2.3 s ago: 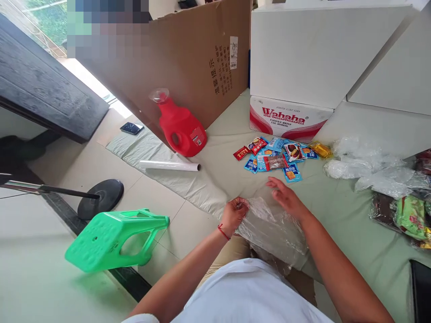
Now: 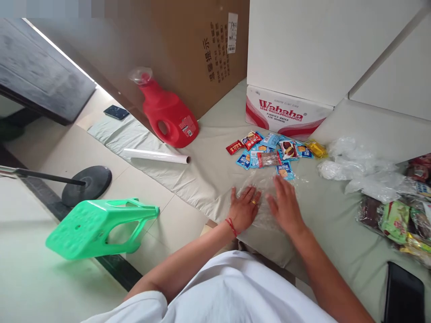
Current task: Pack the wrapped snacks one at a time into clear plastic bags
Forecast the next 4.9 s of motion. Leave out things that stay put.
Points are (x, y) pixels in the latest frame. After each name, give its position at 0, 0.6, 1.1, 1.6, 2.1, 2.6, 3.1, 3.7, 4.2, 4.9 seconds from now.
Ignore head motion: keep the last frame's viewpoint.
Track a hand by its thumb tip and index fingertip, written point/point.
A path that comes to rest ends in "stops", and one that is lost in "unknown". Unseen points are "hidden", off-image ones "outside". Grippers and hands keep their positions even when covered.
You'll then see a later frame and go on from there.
clear plastic wrap sheet: (264, 202) (278, 210) (275, 211) (277, 222) (275, 215) (275, 218) (275, 218) (275, 218) (276, 218) (277, 199)
red-edged brown snack packet: (268, 160) (268, 160) (268, 160) (268, 160) (268, 160) (272, 161) (275, 198) (272, 204) stops
left hand: (259, 206)/(264, 195) (246, 206)/(250, 198) (266, 190)/(267, 178) (269, 195)/(267, 179) (260, 195)/(260, 180) (257, 195)/(259, 181) (258, 191)/(258, 178) (257, 190)/(258, 177) (243, 242)/(253, 220) (229, 176)/(231, 172)
right hand: (271, 185)/(271, 169) (280, 232)/(279, 212) (287, 271)/(281, 248) (297, 219)/(298, 223) (303, 193)/(301, 191) (277, 167)/(276, 157) (277, 207)/(275, 190) (269, 230)/(273, 209) (289, 252)/(281, 246) (297, 196)/(294, 197)

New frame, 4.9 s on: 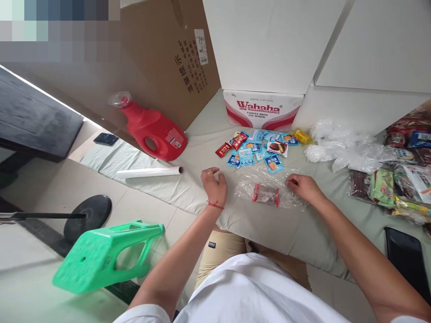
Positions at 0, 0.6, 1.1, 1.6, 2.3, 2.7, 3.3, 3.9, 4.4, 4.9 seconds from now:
clear plastic wrap sheet: (269, 188) (270, 185) (266, 187) (268, 193) (277, 193) (279, 195) (273, 196) (273, 198) (294, 205) (332, 198)
red-edged brown snack packet: (266, 195) (270, 193) (267, 193) (264, 193) (267, 194) (274, 195) (273, 196) (273, 198) (294, 205) (332, 198)
left hand: (219, 175)/(222, 171) (265, 196)/(272, 190) (265, 197)/(272, 191) (222, 183)/(224, 181) (260, 193)/(262, 193) (265, 196)/(269, 194) (266, 199)/(267, 197) (259, 204)/(258, 203) (251, 199)/(251, 198) (223, 195)/(226, 195)
right hand: (289, 182)/(287, 184) (270, 167)/(269, 165) (269, 173)/(268, 175) (271, 208)/(266, 210) (271, 202)/(263, 194) (295, 188)/(301, 183) (273, 201)/(270, 201) (282, 200)/(279, 202) (306, 207)/(305, 206) unknown

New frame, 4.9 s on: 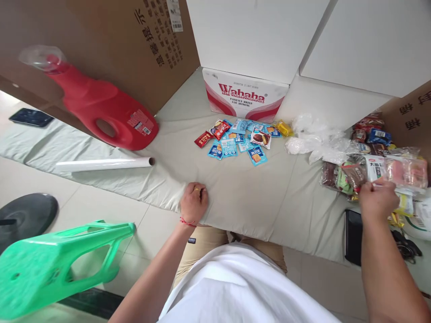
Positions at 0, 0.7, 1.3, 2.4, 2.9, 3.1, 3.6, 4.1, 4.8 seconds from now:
clear plastic wrap sheet: (308, 188) (356, 176) stops
red-edged brown snack packet: (308, 188) (356, 176) stops
clear plastic wrap sheet: hidden (304, 145) (310, 148) (298, 189) (287, 204) (281, 202) (274, 194) (268, 198) (273, 192)
small crumpled plastic wad: hidden (293, 145) (302, 147) (250, 186) (292, 152) stops
left hand: (203, 189)/(206, 189) (203, 190)/(207, 189) (203, 191)/(206, 190) (262, 188)/(254, 189) (285, 183)/(279, 182) (282, 203)/(274, 202) (273, 206)/(268, 202) (251, 183)/(248, 193) (272, 196)/(269, 199)

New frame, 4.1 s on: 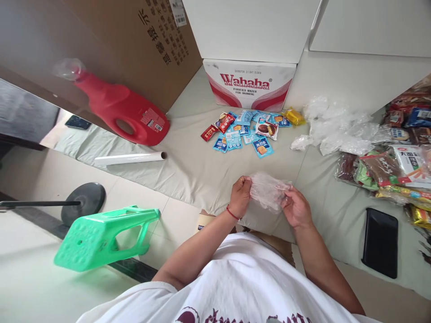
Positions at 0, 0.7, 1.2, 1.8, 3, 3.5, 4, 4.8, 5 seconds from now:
clear plastic wrap sheet: (269, 191) (273, 185) (267, 189) (259, 182) (257, 191) (259, 197) (257, 199) (250, 201) (250, 206)
left hand: (252, 176)/(250, 186) (273, 190)/(270, 192) (275, 193)/(271, 194) (236, 168)/(235, 174) (229, 166)/(232, 176) (228, 165)/(236, 175) (238, 184)/(243, 195) (233, 195)/(232, 193) (226, 179)/(221, 183)
right hand: (283, 190)/(281, 187) (273, 199)/(273, 201) (270, 201)/(273, 204) (288, 189)/(291, 194) (250, 193)/(248, 194) (243, 196)/(240, 198) (252, 190)/(252, 191) (279, 180)/(281, 184) (282, 178)/(286, 183)

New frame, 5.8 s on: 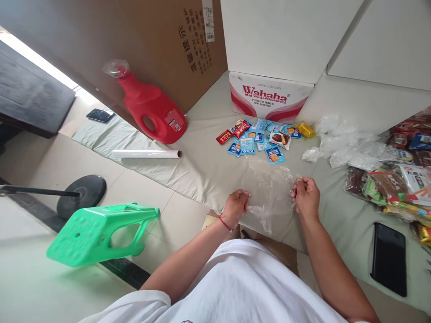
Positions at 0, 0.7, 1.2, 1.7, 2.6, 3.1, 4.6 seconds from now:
white chocolate pie packet: (279, 139) (279, 139) (279, 139) (279, 139) (278, 138) (269, 181) (267, 191)
left hand: (252, 191)/(250, 198) (236, 190)/(242, 188) (257, 194)/(259, 180) (257, 193)/(258, 179) (250, 188)/(247, 170) (249, 188)/(247, 171) (238, 230)/(243, 222)
right hand: (296, 177)/(298, 182) (295, 179)/(293, 171) (299, 218)/(292, 220) (280, 199)/(275, 185) (280, 144)/(284, 132) (274, 173)/(268, 175) (292, 232)/(287, 221)

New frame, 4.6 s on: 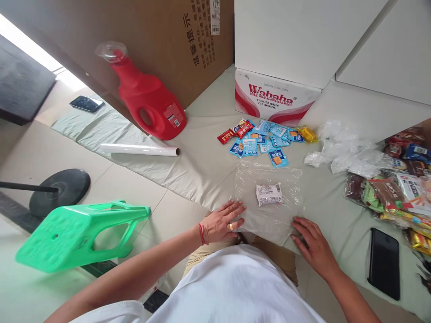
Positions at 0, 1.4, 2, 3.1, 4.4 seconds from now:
clear plastic wrap sheet: (268, 202) (271, 184) (270, 193) (283, 193) (278, 189)
left hand: (239, 234)/(244, 225) (265, 201)/(271, 192) (248, 199)/(257, 199) (261, 194)/(267, 192) (270, 216)/(272, 200)
right hand: (294, 237)/(289, 226) (268, 171)/(268, 172) (273, 202)/(258, 197) (282, 200)/(276, 197) (275, 197)/(268, 191)

